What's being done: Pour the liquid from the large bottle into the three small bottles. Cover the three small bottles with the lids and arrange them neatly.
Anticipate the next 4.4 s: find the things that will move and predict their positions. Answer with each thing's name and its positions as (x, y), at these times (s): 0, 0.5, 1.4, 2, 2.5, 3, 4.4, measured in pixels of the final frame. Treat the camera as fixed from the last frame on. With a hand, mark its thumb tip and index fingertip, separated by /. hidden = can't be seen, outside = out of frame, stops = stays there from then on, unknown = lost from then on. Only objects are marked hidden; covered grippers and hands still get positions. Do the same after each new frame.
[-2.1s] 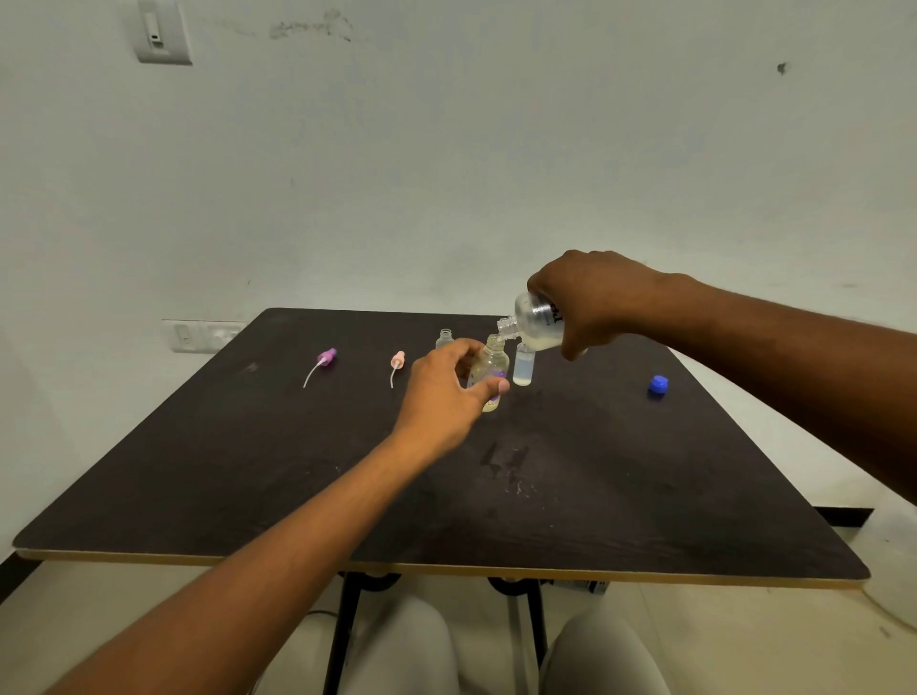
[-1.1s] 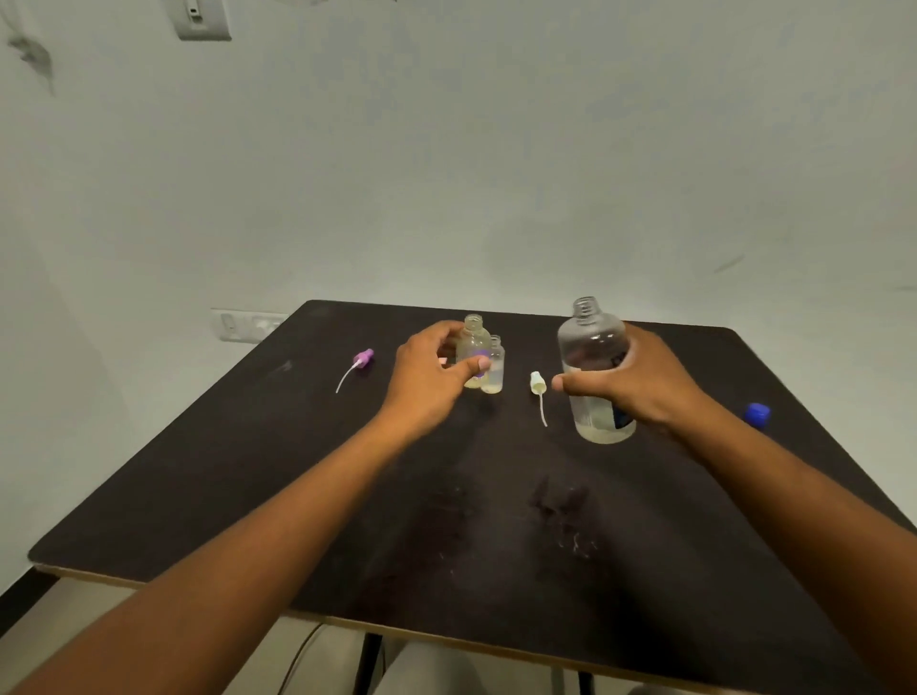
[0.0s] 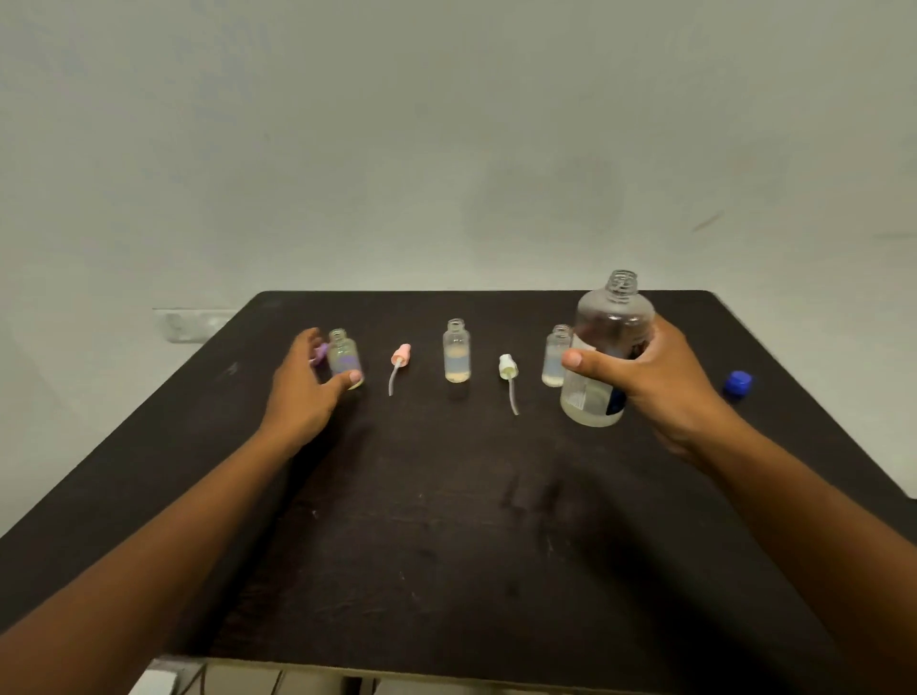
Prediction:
large clear bottle with blue label: (606, 351) (711, 321) (674, 334) stops
small clear bottle: (556, 357) (556, 357) (556, 357) (556, 357) (556, 357) (553, 356) (603, 425)
left hand: (358, 377)/(317, 331) (375, 392)/(330, 336) (365, 401)/(338, 344) (405, 435)/(366, 367) (479, 413)/(454, 356) (506, 385)/(492, 339) (523, 366)/(514, 342)
right hand: (573, 357)/(588, 311) (677, 314)/(696, 279) (638, 340)/(677, 307) (635, 377)/(702, 323) (541, 373)/(589, 325) (533, 364)/(548, 342) (570, 430)/(580, 402)

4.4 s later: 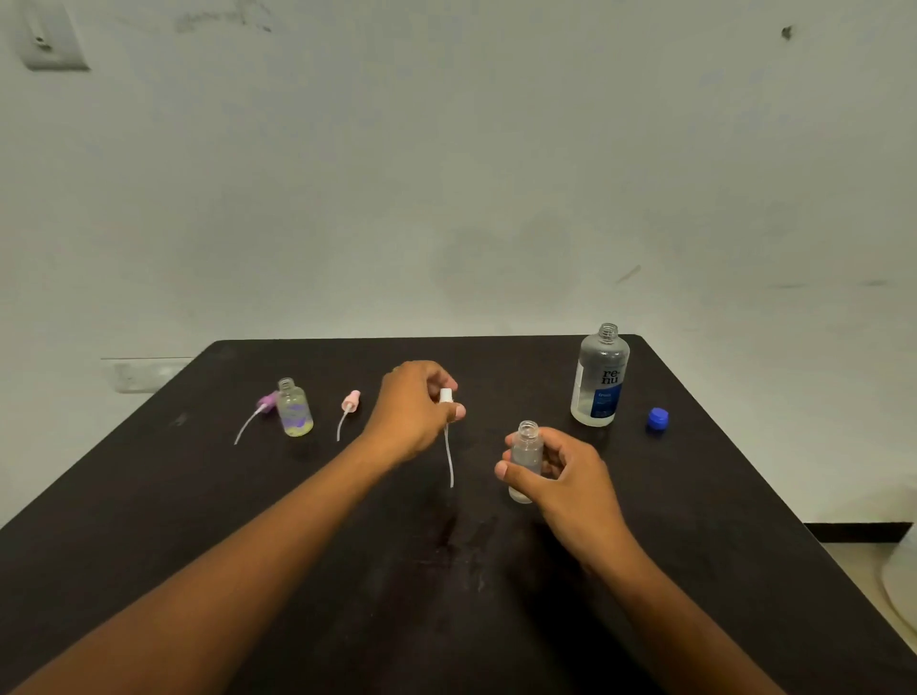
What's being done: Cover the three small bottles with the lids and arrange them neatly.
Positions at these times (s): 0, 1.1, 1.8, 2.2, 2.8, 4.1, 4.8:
small clear bottle: (526, 461) (456, 585) (459, 581) (458, 571) (458, 570) (466, 636) (463, 653)
white spray lid with tube: (447, 407) (434, 398) (446, 485) (447, 471) (453, 456) (466, 497) (462, 523)
left hand: (460, 408)/(452, 386) (488, 410)/(447, 341) (479, 485)/(462, 433) (494, 473)/(449, 439) (486, 455)/(461, 429) (463, 485)/(491, 474) (467, 501)/(498, 483)
right hand: (497, 467)/(505, 441) (410, 574)/(418, 544) (401, 563)/(417, 510) (408, 552)/(416, 518) (407, 540)/(413, 505) (435, 607)/(408, 568) (435, 615)/(407, 569)

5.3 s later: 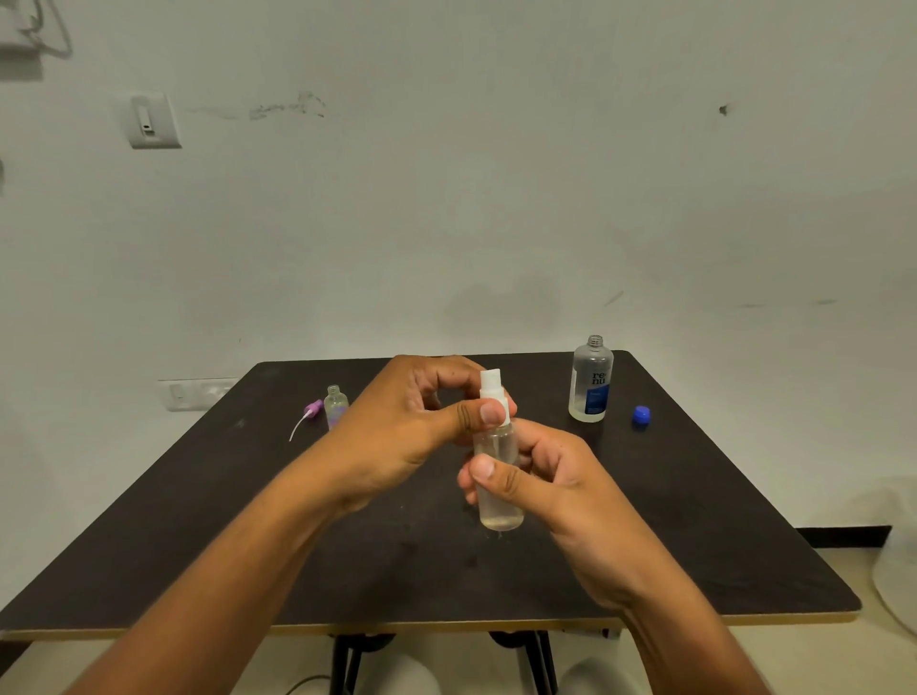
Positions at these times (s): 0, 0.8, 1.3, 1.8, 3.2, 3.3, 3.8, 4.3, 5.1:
small clear bottle: (497, 476) (501, 389) (492, 355) (486, 347) (478, 348) stops
small clear bottle: hidden (426, 398) (426, 398) (426, 398) (426, 398) (426, 398) (426, 398) (434, 393) (462, 393)
white spray lid with tube: (493, 397) (504, 346) (493, 329) (487, 326) (478, 325) stops
left hand: (499, 405)/(509, 410) (448, 366)/(436, 323) (453, 353)/(441, 319) (443, 344)/(433, 316) (378, 382)/(364, 348) (374, 387)/(359, 354) (384, 409)/(373, 378) (404, 395)/(400, 372) (411, 406)/(416, 392)
right hand: (481, 462)/(463, 451) (492, 382)/(495, 358) (486, 352)/(490, 338) (486, 346)/(486, 339) (435, 403)/(462, 366) (425, 409)/(453, 368) (402, 411)/(423, 381) (418, 400)/(425, 387) (443, 402)/(451, 383)

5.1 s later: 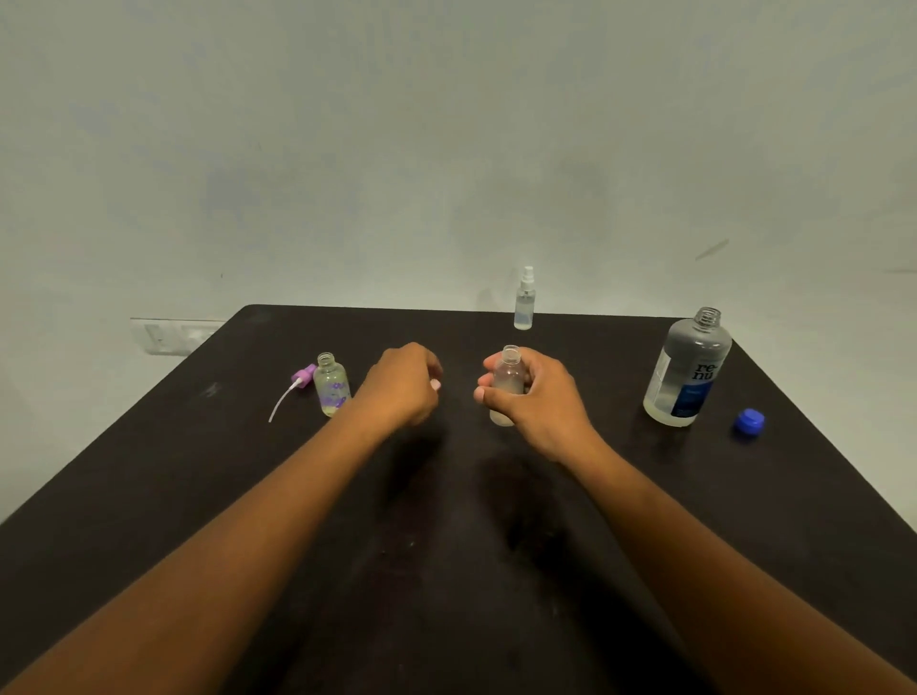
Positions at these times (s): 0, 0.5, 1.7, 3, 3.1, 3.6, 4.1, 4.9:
small clear bottle: (507, 385) (569, 488) outside outside outside (692, 690) outside outside
pink spray lid with tube: hidden (459, 399) hidden hidden hidden hidden hidden (679, 460)
left hand: (432, 390)/(439, 368) (471, 393)/(478, 340) (793, 397)/(800, 164) (754, 409)/(787, 275) unknown
right hand: (478, 393)/(490, 366) (512, 484)/(537, 428) (527, 606)/(572, 468) (549, 583)/(579, 480) (555, 588)/(580, 475) (540, 580)/(568, 454) (518, 603)/(564, 432) (523, 636)/(544, 495)

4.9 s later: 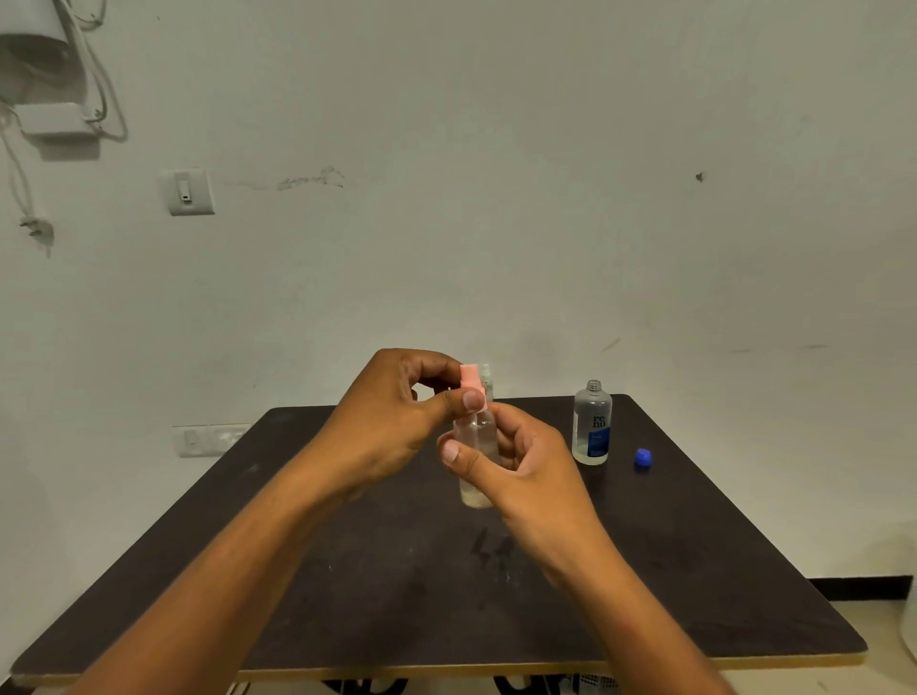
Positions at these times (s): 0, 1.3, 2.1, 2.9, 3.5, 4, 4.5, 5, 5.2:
small clear bottle: (477, 459) (446, 421) (437, 400) stops
pink spray lid with tube: (471, 387) (445, 392) (438, 377) stops
left hand: (477, 389)/(480, 385) (435, 413)/(413, 380) (433, 420)/(415, 392) (435, 429)/(416, 392) (367, 472)/(341, 414) (319, 471)/(294, 424) (308, 456)/(292, 427) (331, 434)/(323, 413) (340, 449)/(337, 436)
right hand: (447, 446)/(451, 411) (438, 417)/(439, 399) (431, 397)/(436, 386) (431, 403)/(452, 378) (393, 455)/(421, 406) (331, 470)/(363, 417) (317, 464)/(352, 426) (332, 454)/(340, 444) (338, 452)/(347, 441)

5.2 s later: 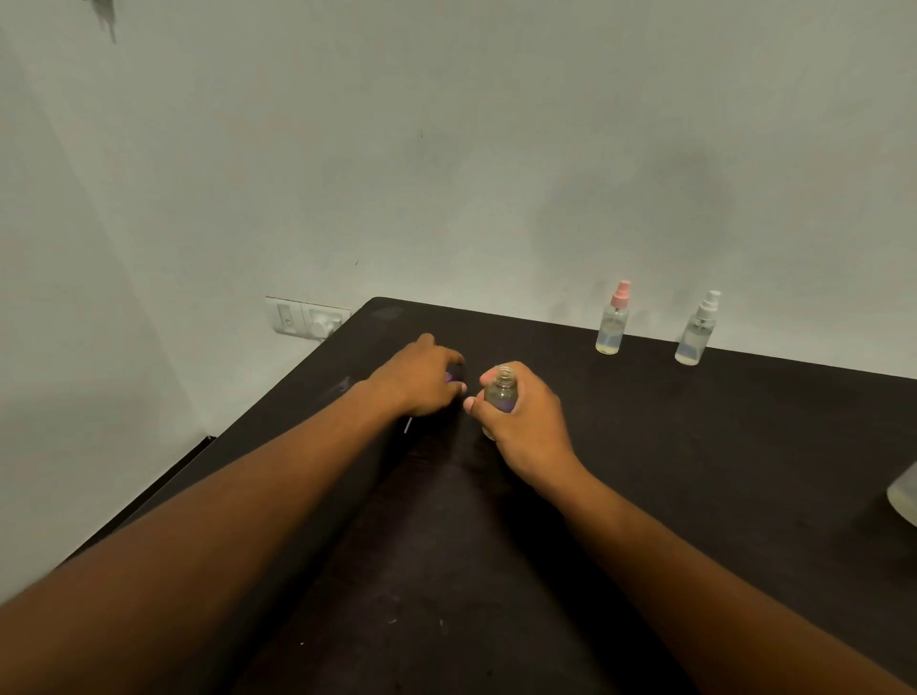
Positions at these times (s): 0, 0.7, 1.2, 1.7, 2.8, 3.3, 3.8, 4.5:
small bottle with purple label: (500, 400) (579, 459) outside hidden hidden hidden hidden hidden
purple spray lid with tube: (451, 377) (492, 370) hidden hidden hidden hidden hidden hidden
left hand: (463, 384)/(459, 361) (508, 389)/(511, 348) unknown
right hand: (466, 400)/(482, 385) (544, 476)/(555, 427) outside unknown

